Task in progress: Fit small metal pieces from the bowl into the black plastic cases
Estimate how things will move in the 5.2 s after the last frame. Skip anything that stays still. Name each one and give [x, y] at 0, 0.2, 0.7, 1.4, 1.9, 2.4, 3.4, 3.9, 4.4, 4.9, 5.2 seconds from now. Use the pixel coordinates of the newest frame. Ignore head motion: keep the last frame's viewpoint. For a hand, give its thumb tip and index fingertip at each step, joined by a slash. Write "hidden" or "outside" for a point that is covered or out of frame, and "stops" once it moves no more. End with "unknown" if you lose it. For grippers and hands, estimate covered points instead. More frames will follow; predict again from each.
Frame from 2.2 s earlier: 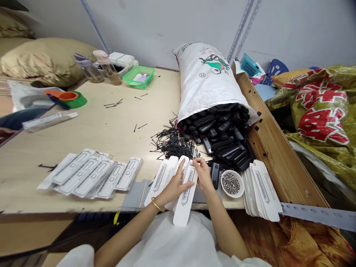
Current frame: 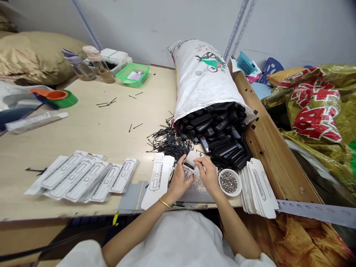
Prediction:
white printed cardboard box: [188, 169] [190, 172] [184, 175] [114, 180] stops
black plastic case: hidden hidden hidden hidden hidden [183, 159] [183, 167] [185, 170] [185, 164] [196, 174] [229, 180]
left hand: [192, 175]/[185, 156] [192, 178]/[191, 166] [190, 179]/[185, 162] [181, 154]/[183, 149] [209, 151]/[211, 147] [189, 165]/[187, 155] [187, 165]/[189, 163] [189, 169]/[189, 166] [189, 165]/[189, 162] [199, 173]/[203, 176] [182, 183]/[182, 181]
right hand: [199, 161]/[199, 158] [194, 163]/[196, 157] [189, 172]/[185, 169] [225, 179]/[224, 180] [226, 178]/[224, 178] [203, 174]/[202, 175] [200, 178]/[198, 179] [201, 182]/[198, 184] [215, 175]/[213, 178] [209, 167]/[207, 164] [213, 174]/[215, 173]

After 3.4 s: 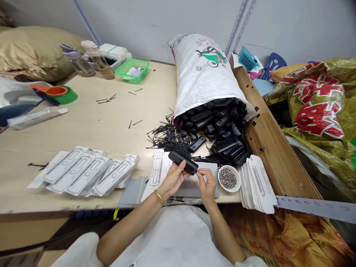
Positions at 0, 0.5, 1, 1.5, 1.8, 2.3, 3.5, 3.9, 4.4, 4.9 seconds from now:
black plastic case: [183, 162] [185, 165] [185, 160] [195, 170] [228, 176] hidden [209, 174] stops
white printed cardboard box: [156, 173] [156, 173] [156, 173] [156, 173] [156, 173] [159, 171] [162, 178] [170, 186] [179, 186] [178, 189]
left hand: [187, 160]/[189, 159] [188, 164]/[188, 162] [189, 160]/[189, 157] [198, 169]/[202, 171] [181, 178]/[181, 176] [163, 177]/[156, 163] [173, 180]/[175, 165] [180, 173]/[180, 163] [185, 166]/[182, 157] [187, 168]/[176, 153]
right hand: [199, 173]/[197, 174] [200, 177]/[198, 179] [214, 170]/[212, 174] [208, 163]/[206, 160] [213, 169]/[214, 168] [188, 159]/[189, 155] [172, 158]/[170, 159] [185, 155]/[183, 160] [185, 160]/[185, 161] [189, 158]/[186, 161]

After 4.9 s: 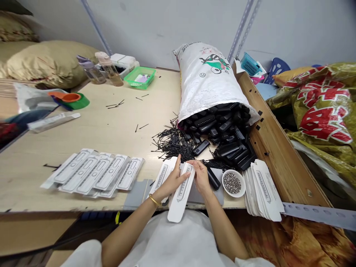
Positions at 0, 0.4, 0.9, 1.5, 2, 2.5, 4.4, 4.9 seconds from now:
black plastic case: [213, 178] [213, 178] [209, 173] [184, 171] [193, 170] [188, 169] hidden hidden
white printed cardboard box: [182, 191] [191, 183] [177, 172] [184, 173] [192, 171] [188, 169] [128, 168] [128, 168]
black plastic case: [201, 148] [201, 148] [201, 148] [201, 148] [201, 148] [201, 148] [201, 148] [193, 149]
thin black plastic stick: hidden hidden hidden hidden [208, 159] [193, 159] hidden hidden
left hand: [191, 171]/[180, 156] [192, 188]/[191, 166] [179, 179]/[178, 165] [189, 178]/[185, 162] [198, 175]/[191, 158] [194, 173]/[185, 157] [179, 154]/[177, 147] [199, 156]/[195, 145]
right hand: [192, 161]/[189, 164] [203, 166]/[200, 165] [207, 179]/[205, 166] [208, 162]/[207, 165] [213, 158]/[214, 158] [202, 161]/[200, 157] [230, 181]/[228, 182] [224, 176]/[223, 176]

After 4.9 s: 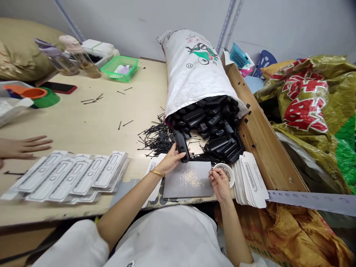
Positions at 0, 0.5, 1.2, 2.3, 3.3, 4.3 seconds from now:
black plastic case: [181, 145] [169, 165] [173, 170] [168, 164] [175, 170] [169, 168]
left hand: [187, 153]/[184, 142] [170, 161]/[172, 158] [177, 167]/[174, 165] [167, 161]/[169, 158] [173, 166]/[176, 163] [169, 165]/[169, 161]
right hand: [213, 171]/[213, 171] [185, 173]/[185, 173] [188, 175]/[187, 177] [220, 175]/[218, 176] [192, 176]/[190, 177] [189, 178]/[187, 178]

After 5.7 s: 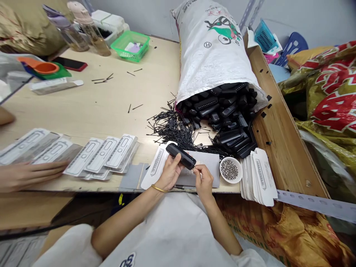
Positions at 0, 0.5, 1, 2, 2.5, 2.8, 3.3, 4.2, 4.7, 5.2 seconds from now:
black plastic case: [181, 156] [177, 152] [178, 159] [183, 186] [183, 186] [183, 186] [183, 186] [183, 186] [213, 157] [181, 147]
white printed cardboard box: [155, 165] [155, 165] [155, 165] [165, 177] [178, 181] [178, 181] [176, 167] [179, 155] [183, 155] [179, 152]
left hand: [182, 152]/[180, 149] [180, 150]/[177, 148] [186, 155]/[182, 153] [171, 159]/[182, 159] [185, 157]/[178, 147] [189, 161]/[176, 143] [183, 168]/[177, 149] [187, 159]/[178, 149] [183, 162]/[181, 147] [187, 155]/[177, 140]
right hand: [197, 169]/[194, 170] [208, 167]/[207, 166] [207, 162]/[206, 163] [183, 149]/[190, 148] [186, 151]/[187, 148] [186, 147]/[187, 150] [181, 142]/[179, 145] [206, 150]/[204, 147] [206, 155]/[216, 143] [201, 143]/[202, 144]

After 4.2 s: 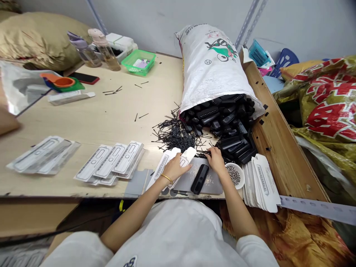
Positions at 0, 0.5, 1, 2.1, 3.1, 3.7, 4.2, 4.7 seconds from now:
black plastic case: [200, 179] [216, 160] [186, 152] [195, 161] hidden hidden hidden hidden
white printed cardboard box: [183, 161] [187, 161] [184, 158] [194, 164] [190, 165] [143, 156] stops
black plastic case: hidden hidden hidden hidden hidden hidden [219, 143] [183, 157]
thin black plastic stick: hidden hidden [199, 151] [199, 159] hidden hidden hidden hidden
left hand: [191, 164]/[183, 156] [188, 168]/[186, 153] [192, 161]/[182, 147] [198, 168]/[192, 150] [196, 168]/[189, 155] [190, 151]/[187, 144] [222, 149]/[219, 144] [185, 153]/[185, 152]
right hand: [209, 157]/[206, 153] [210, 161]/[219, 149] [203, 149]/[205, 150] [200, 155]/[198, 158] [191, 169]/[188, 159] [228, 173]/[226, 174] [227, 168]/[226, 168] [198, 165]/[195, 166]

